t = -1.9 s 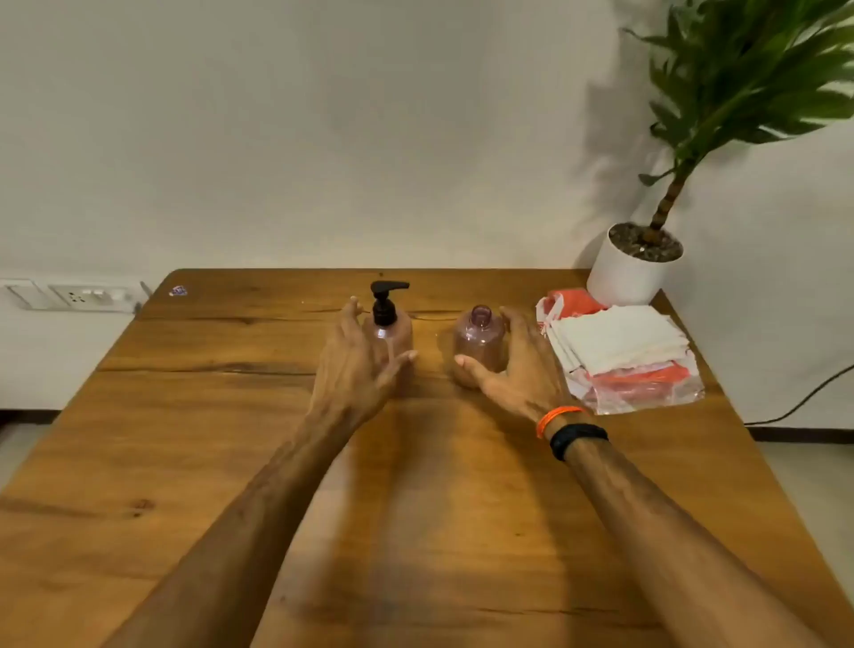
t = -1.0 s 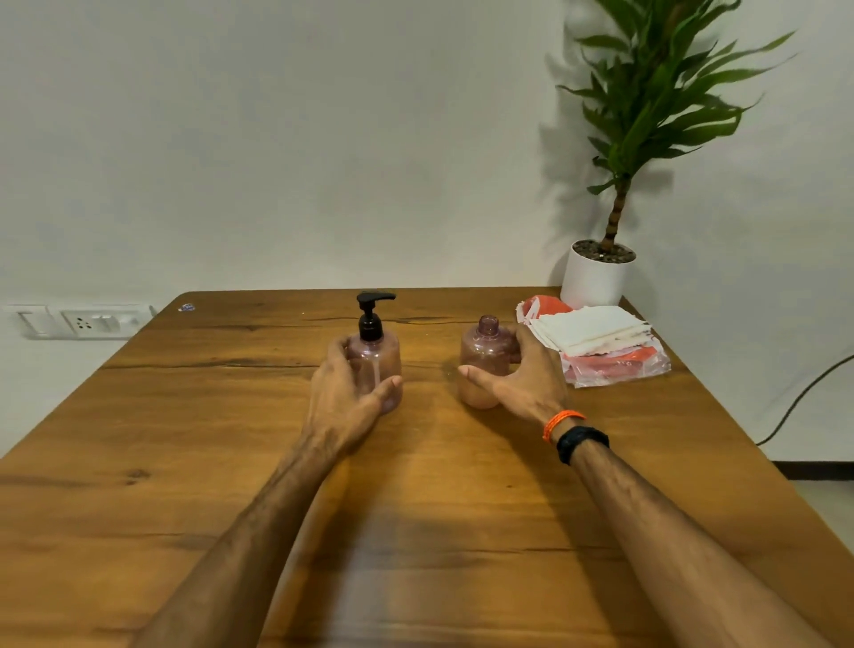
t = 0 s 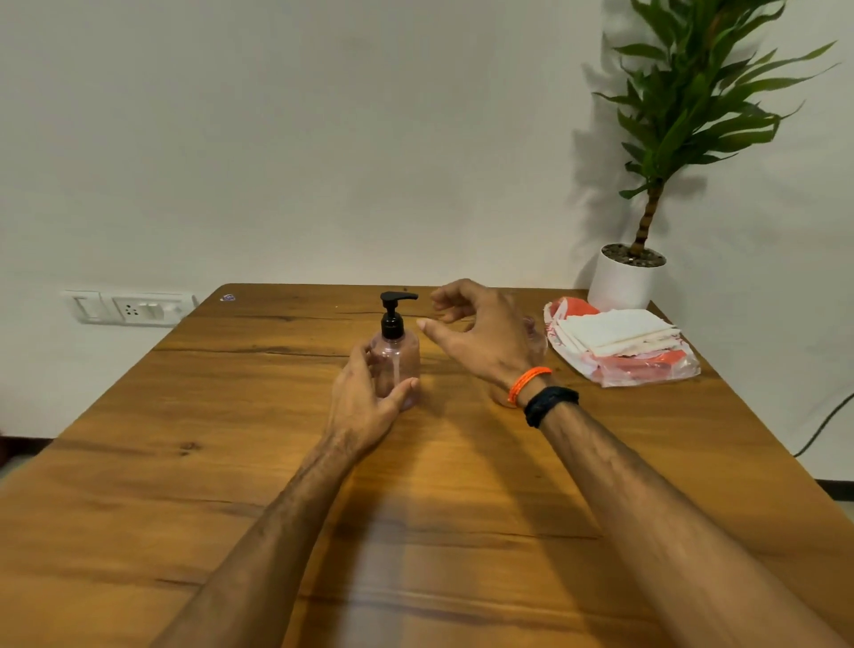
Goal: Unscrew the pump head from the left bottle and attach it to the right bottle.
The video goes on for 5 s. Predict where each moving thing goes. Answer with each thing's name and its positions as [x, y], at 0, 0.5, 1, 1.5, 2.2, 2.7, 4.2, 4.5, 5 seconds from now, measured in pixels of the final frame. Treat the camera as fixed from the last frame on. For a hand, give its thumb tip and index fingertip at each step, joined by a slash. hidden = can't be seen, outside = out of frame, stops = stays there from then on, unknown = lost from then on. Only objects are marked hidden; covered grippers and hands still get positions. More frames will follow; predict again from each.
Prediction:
right hand: [417, 319]/[432, 296] [358, 327]/[385, 313] [374, 332]/[379, 312] [373, 335]/[385, 312] [383, 332]/[380, 309] [376, 335]/[377, 310] [372, 331]/[383, 309] stops

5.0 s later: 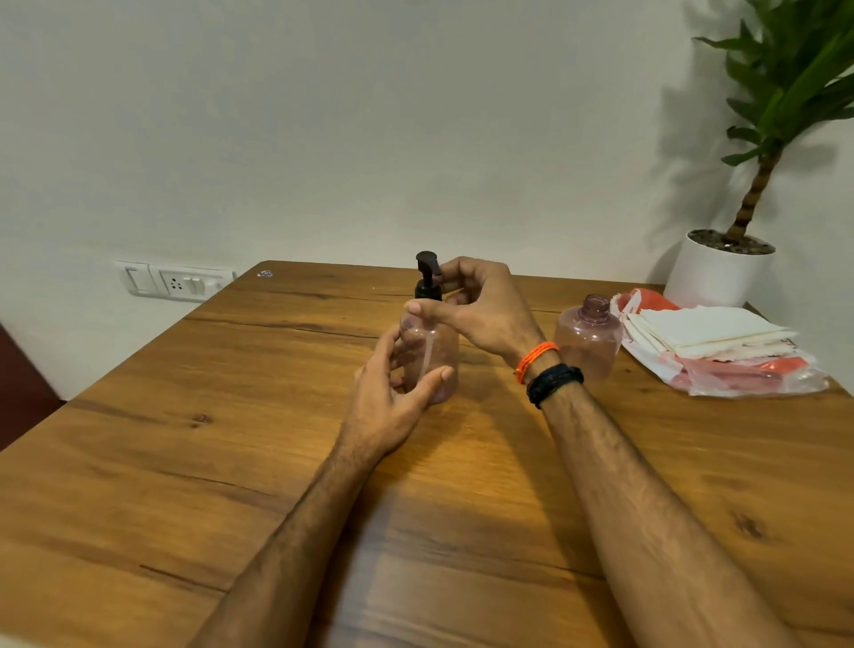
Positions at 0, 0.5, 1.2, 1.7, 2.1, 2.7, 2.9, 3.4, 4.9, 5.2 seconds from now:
black pump head with tube: [428, 279] [428, 276] [454, 164] [464, 153] [483, 130] [682, 109] [686, 120] [615, 224] [597, 288] [599, 286]
left hand: [448, 368]/[412, 317] [448, 367]/[412, 315] [449, 372]/[412, 319] [449, 373]/[409, 313] [458, 369]/[396, 303] [626, 359]/[542, 286] [629, 378]/[547, 315] [620, 372]/[560, 321] stops
right hand: [407, 305]/[425, 282] [414, 303]/[425, 279] [436, 183]/[445, 166] [442, 179]/[456, 156] [458, 156]/[476, 136] [653, 130]/[671, 114] [661, 139]/[680, 119] [593, 239]/[609, 221] [593, 315]/[591, 280] [583, 317]/[597, 288]

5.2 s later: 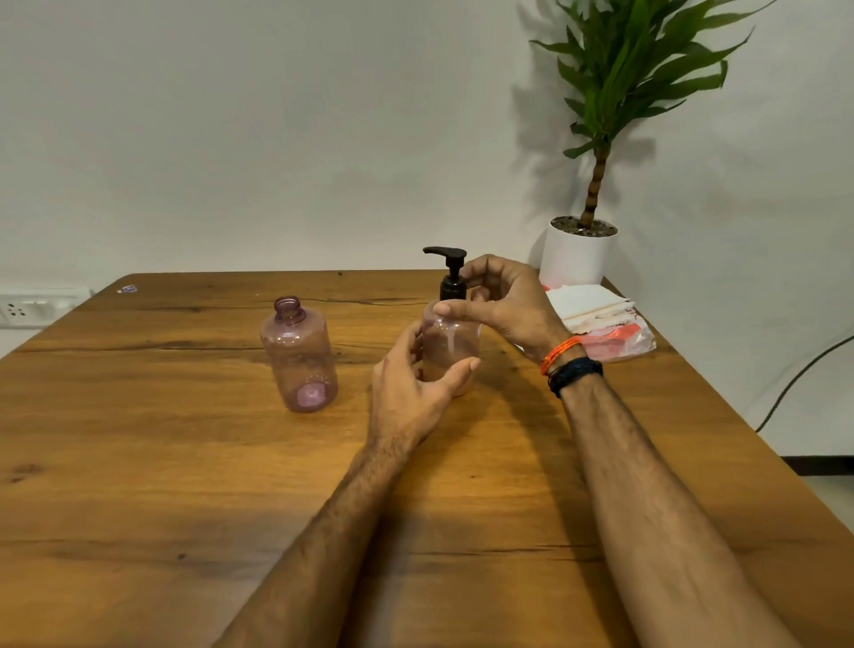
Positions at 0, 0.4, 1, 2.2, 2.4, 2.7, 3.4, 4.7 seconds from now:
left hand: [475, 357]/[429, 310] [476, 358]/[430, 313] [475, 360]/[427, 312] [474, 360]/[429, 315] [474, 362]/[426, 315] [478, 361]/[431, 316] [476, 363]/[430, 318] [461, 404]/[410, 333]
right hand: [441, 309]/[453, 280] [449, 307]/[451, 282] [449, 307]/[454, 281] [448, 300]/[444, 275] [455, 298]/[442, 276] [445, 310]/[452, 284] [444, 305]/[440, 281] [475, 383]/[478, 340]

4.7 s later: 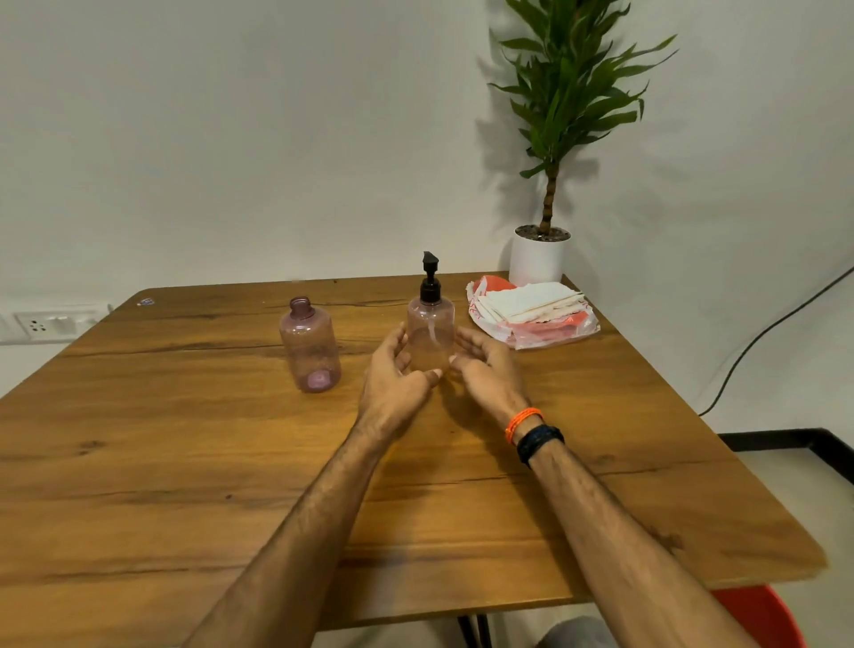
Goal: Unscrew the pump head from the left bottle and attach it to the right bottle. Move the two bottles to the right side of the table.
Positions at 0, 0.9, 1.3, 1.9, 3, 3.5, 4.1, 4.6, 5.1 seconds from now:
black pump head with tube: [430, 282] [426, 262] [426, 262] [426, 262] [426, 262] [426, 262] [424, 262] [422, 271] [419, 312]
empty translucent purple bottle: [310, 347] [310, 347] [310, 347] [334, 339] [599, 342] stops
translucent purple bottle with orange liquid: [431, 335] [426, 311] [426, 311] [426, 311] [426, 311] [426, 311] [424, 310] [423, 323] [445, 375]
left hand: [441, 375]/[398, 323] [407, 350]/[385, 318] [273, 388]/[253, 362] [280, 390]/[262, 364] [519, 379]/[504, 387] [453, 348]/[437, 343] [370, 351]/[354, 341] [358, 354]/[344, 342] [334, 385]/[320, 368]
right hand: [452, 359]/[453, 327] [437, 335]/[435, 316] [338, 364]/[353, 335] [303, 353]/[347, 314] [564, 349]/[618, 322] [506, 314]/[541, 273] [397, 304]/[441, 274] [399, 314]/[427, 263] [410, 352]/[412, 276]

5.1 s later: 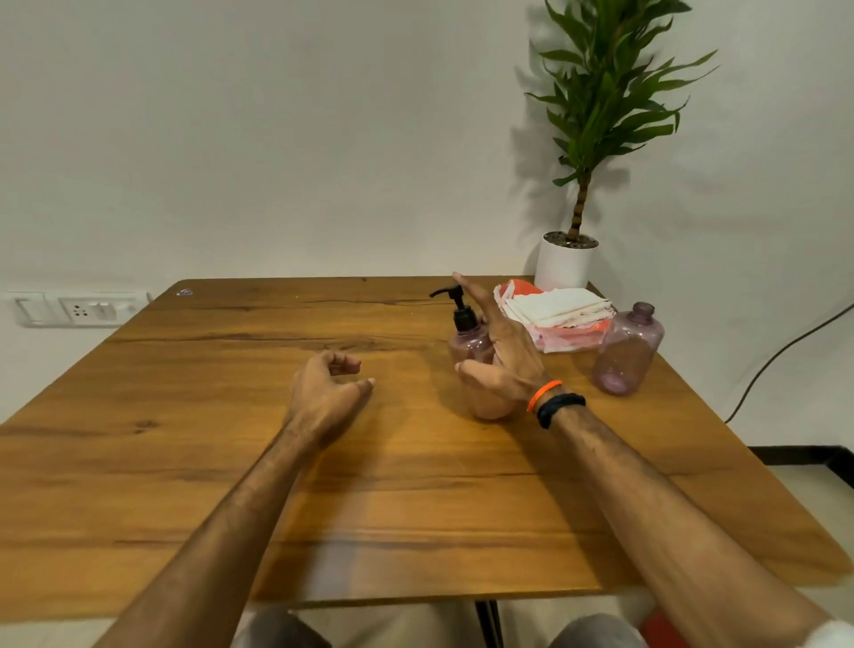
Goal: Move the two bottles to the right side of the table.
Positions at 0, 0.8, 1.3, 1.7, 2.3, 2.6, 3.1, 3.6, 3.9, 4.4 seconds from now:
black pump head with tube: [462, 311] [431, 346] [434, 346] [437, 350] [437, 361] [450, 333] [455, 328] [441, 313] [414, 277] [404, 266]
translucent purple bottle with orange liquid: [482, 373] [478, 396] [482, 396] [486, 399] [483, 411] [471, 397] [453, 386] [441, 369] [414, 324] [405, 311]
left hand: [374, 378]/[360, 362] [340, 407]/[330, 391] stops
right hand: [450, 349]/[454, 277] [431, 386]/[414, 317] [431, 382]/[417, 317] [435, 388]/[420, 314] [436, 401]/[428, 323] [430, 372]/[449, 289] [411, 378]/[465, 305] [420, 396]/[457, 355] [393, 349]/[430, 321] [397, 336]/[432, 309]

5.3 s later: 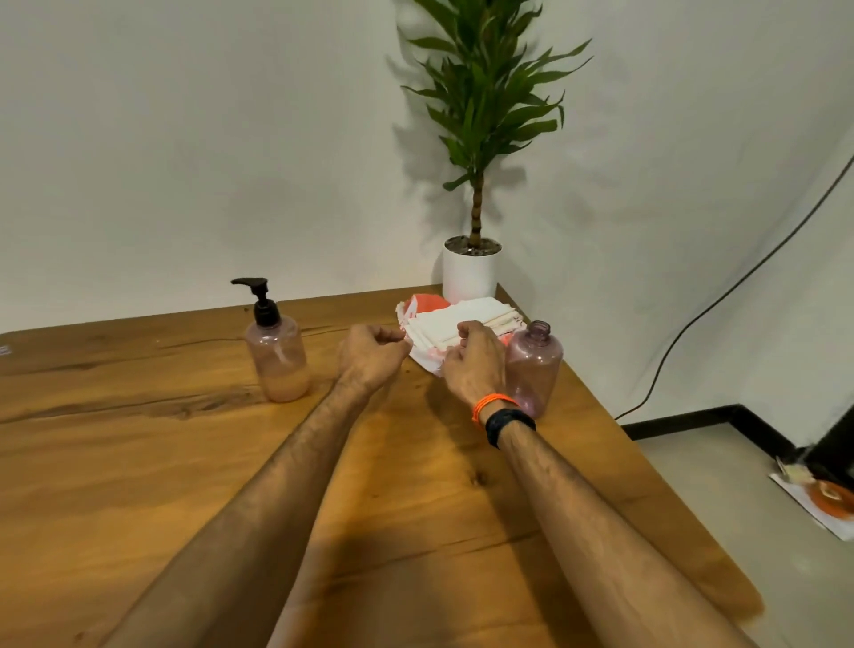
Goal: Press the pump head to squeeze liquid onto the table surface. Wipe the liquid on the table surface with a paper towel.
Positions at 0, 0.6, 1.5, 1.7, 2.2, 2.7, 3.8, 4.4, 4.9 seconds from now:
folded white paper towel: [456, 321] [456, 321] [400, 308] [393, 331] [326, 403] [200, 471] [243, 458] [224, 525] [207, 583]
left hand: [409, 339]/[403, 336] [416, 338]/[417, 327] [397, 321]/[390, 323] [395, 343]/[382, 341] [319, 402]/[295, 395] [178, 468]/[160, 455] [117, 544]/[116, 512] [113, 546]/[113, 514] [106, 550]/[106, 516]
right hand: [452, 350]/[462, 324] [435, 339]/[446, 331] [415, 332]/[419, 336] [412, 332]/[435, 323] [341, 405]/[353, 392] [206, 468]/[221, 452] [256, 475]/[231, 453] [236, 544]/[199, 526] [226, 605]/[181, 587]

